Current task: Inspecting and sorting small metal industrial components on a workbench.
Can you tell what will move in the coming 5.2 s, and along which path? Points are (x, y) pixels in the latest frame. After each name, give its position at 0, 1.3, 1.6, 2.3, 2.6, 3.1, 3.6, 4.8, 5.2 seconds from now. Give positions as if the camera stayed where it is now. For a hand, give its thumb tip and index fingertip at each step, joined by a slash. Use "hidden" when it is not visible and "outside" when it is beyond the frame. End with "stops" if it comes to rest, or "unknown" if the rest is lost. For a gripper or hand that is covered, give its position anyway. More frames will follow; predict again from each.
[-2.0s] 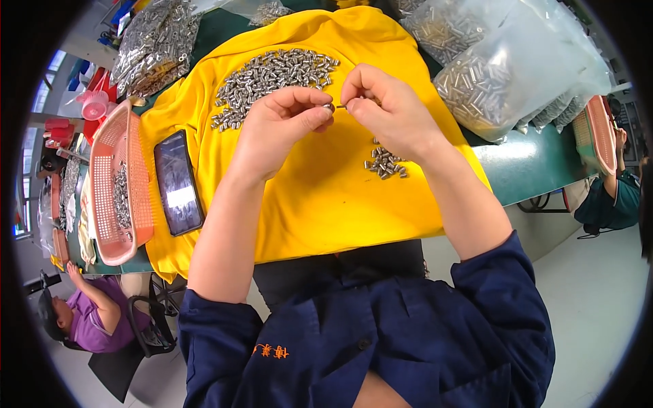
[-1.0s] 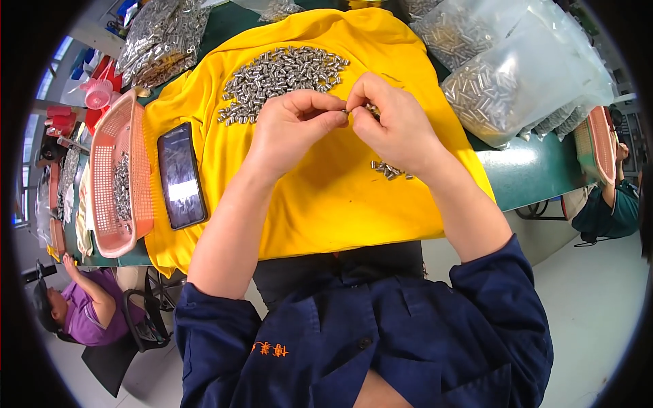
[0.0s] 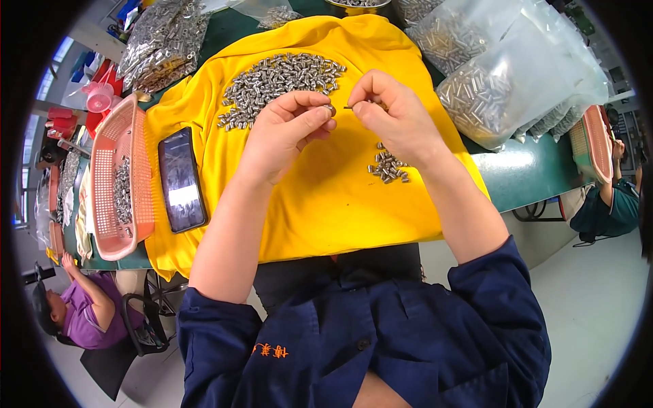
thin metal gauge pin: (348, 107) (350, 110) (352, 112) (345, 116) (393, 76) (374, 80) (350, 87) (383, 91) (423, 111)
small silver metal sleeve: (332, 110) (343, 112) (344, 113) (341, 117) (282, 88) hidden hidden hidden hidden
left hand: (322, 111)/(326, 101) (329, 113)/(334, 104) (331, 114)/(335, 105) (333, 119)/(333, 109) (279, 89)/(276, 85) (322, 7)/outside (298, 103)/(292, 86) (298, 92)/(298, 88) (323, 88)/(322, 79)
right hand: (359, 107)/(356, 105) (360, 111)/(358, 106) (361, 112)/(361, 108) (353, 115)/(354, 109) (396, 82)/(397, 76) (381, 86)/(382, 82) (361, 94)/(359, 88) (388, 97)/(392, 92) (429, 120)/(431, 116)

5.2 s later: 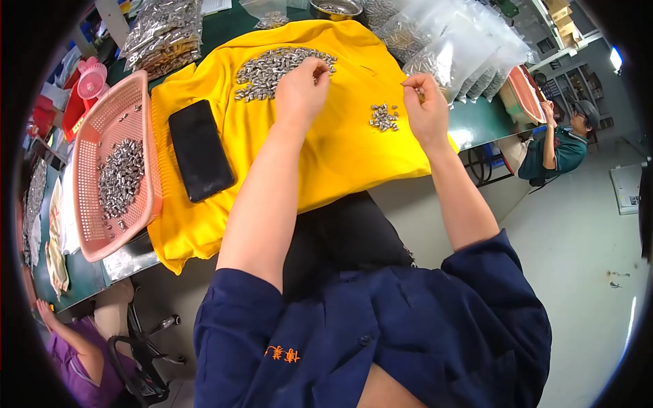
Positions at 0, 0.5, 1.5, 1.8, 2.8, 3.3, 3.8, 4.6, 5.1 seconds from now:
thin metal gauge pin: (403, 84) (349, 60) (349, 92) (346, 95) (347, 90) (346, 93) (362, 64) (357, 71) (350, 83)
small silver metal sleeve: hidden (325, 95) (341, 95) (341, 97) (339, 93) (341, 95) hidden hidden hidden
left hand: (326, 76)/(323, 71) (323, 97)/(323, 91) (335, 98)/(336, 90) (338, 99)/(337, 93) (333, 92)/(332, 86) (337, 94)/(336, 90) (369, 127)/(369, 114) (293, 112)/(292, 106) (331, 85)/(333, 80)
right hand: (408, 88)/(408, 86) (356, 63)/(355, 60) (354, 93)/(353, 90) (353, 96)/(353, 92) (354, 90)/(353, 87) (353, 93)/(352, 90) (367, 67)/(367, 65) (363, 74)/(361, 71) (358, 82)/(355, 81)

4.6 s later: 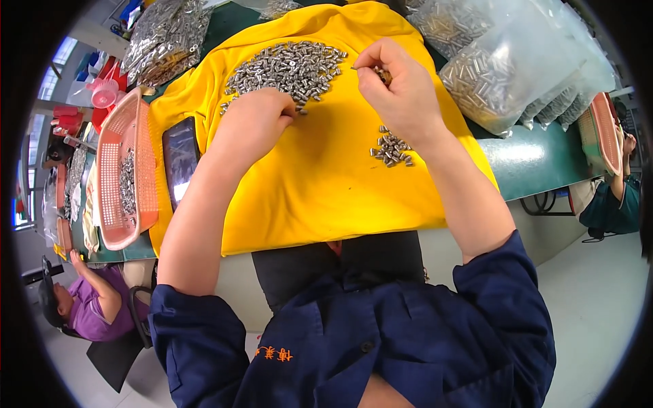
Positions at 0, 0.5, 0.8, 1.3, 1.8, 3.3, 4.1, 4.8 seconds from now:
thin metal gauge pin: (355, 68) (342, 88) (343, 96) (338, 103) (342, 91) (368, 56) (361, 64) (358, 64)
left hand: (285, 119)/(286, 110) (318, 91)/(326, 81) (327, 100)/(332, 89) (331, 105)/(333, 99) (321, 95)/(326, 85) (363, 131)/(373, 115) (300, 115)/(304, 110) (299, 101)/(300, 96)
right hand: (364, 73)/(364, 67) (354, 87)/(351, 85) (353, 96)/(352, 93) (347, 101)/(350, 97) (352, 92)/(353, 87) (374, 59)/(376, 57) (367, 66)/(368, 63) (365, 70)/(365, 64)

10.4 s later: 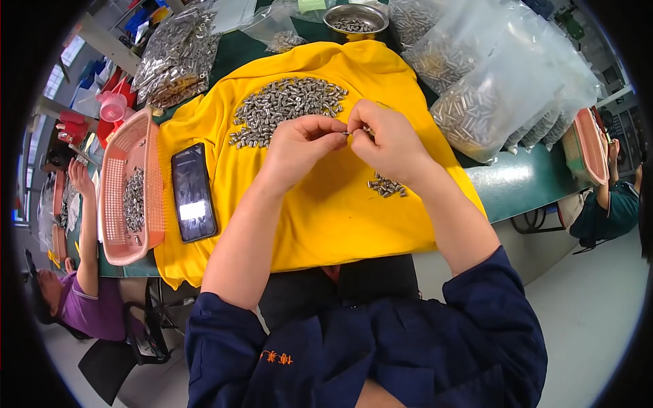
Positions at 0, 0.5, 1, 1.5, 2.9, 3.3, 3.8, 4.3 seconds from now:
thin metal gauge pin: (349, 133) (354, 118) (348, 124) (346, 130) (364, 97) (359, 102) (345, 125) (344, 134)
small silver metal sleeve: (344, 134) (329, 122) (341, 125) (343, 131) hidden hidden hidden hidden
left hand: (340, 135)/(344, 127) (326, 127)/(330, 118) (331, 125)/(336, 116) (337, 129)/(340, 122) (321, 124)/(322, 121) (315, 110)/(320, 103) (326, 130)/(331, 121) (332, 135)/(335, 128)
right hand: (358, 131)/(356, 128) (362, 118)/(360, 117) (357, 123)/(354, 121) (353, 128)/(355, 124) (372, 99)/(371, 96) (367, 105)/(366, 100) (355, 125)/(352, 125) (351, 135)/(352, 130)

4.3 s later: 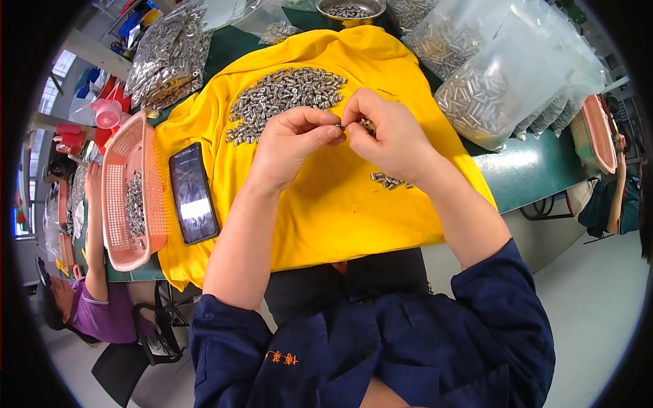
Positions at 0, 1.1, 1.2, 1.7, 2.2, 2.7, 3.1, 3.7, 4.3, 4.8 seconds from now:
thin metal gauge pin: (344, 126) (346, 120) (346, 120) (354, 112) (365, 89) (355, 98) (350, 121) (345, 127) (349, 115) (349, 119)
small silver metal sleeve: hidden hidden hidden hidden hidden (314, 114) (344, 121) (341, 128) (334, 118) (344, 120)
left hand: (332, 128)/(335, 120) (327, 121)/(330, 111) (328, 123)/(331, 112) (314, 114)/(314, 109) (324, 120)/(329, 109) (318, 118)/(318, 113) (333, 123)/(336, 114) (336, 129)/(337, 122) (326, 118)/(331, 109) (333, 120)/(337, 111)
right hand: (351, 127)/(352, 122) (353, 120)/(350, 115) (353, 120)/(351, 117) (361, 112)/(360, 106) (374, 92)/(371, 88) (364, 100)/(364, 97) (361, 117)/(356, 116) (354, 123)/(352, 118) (359, 113)/(356, 112) (357, 119)/(355, 117)

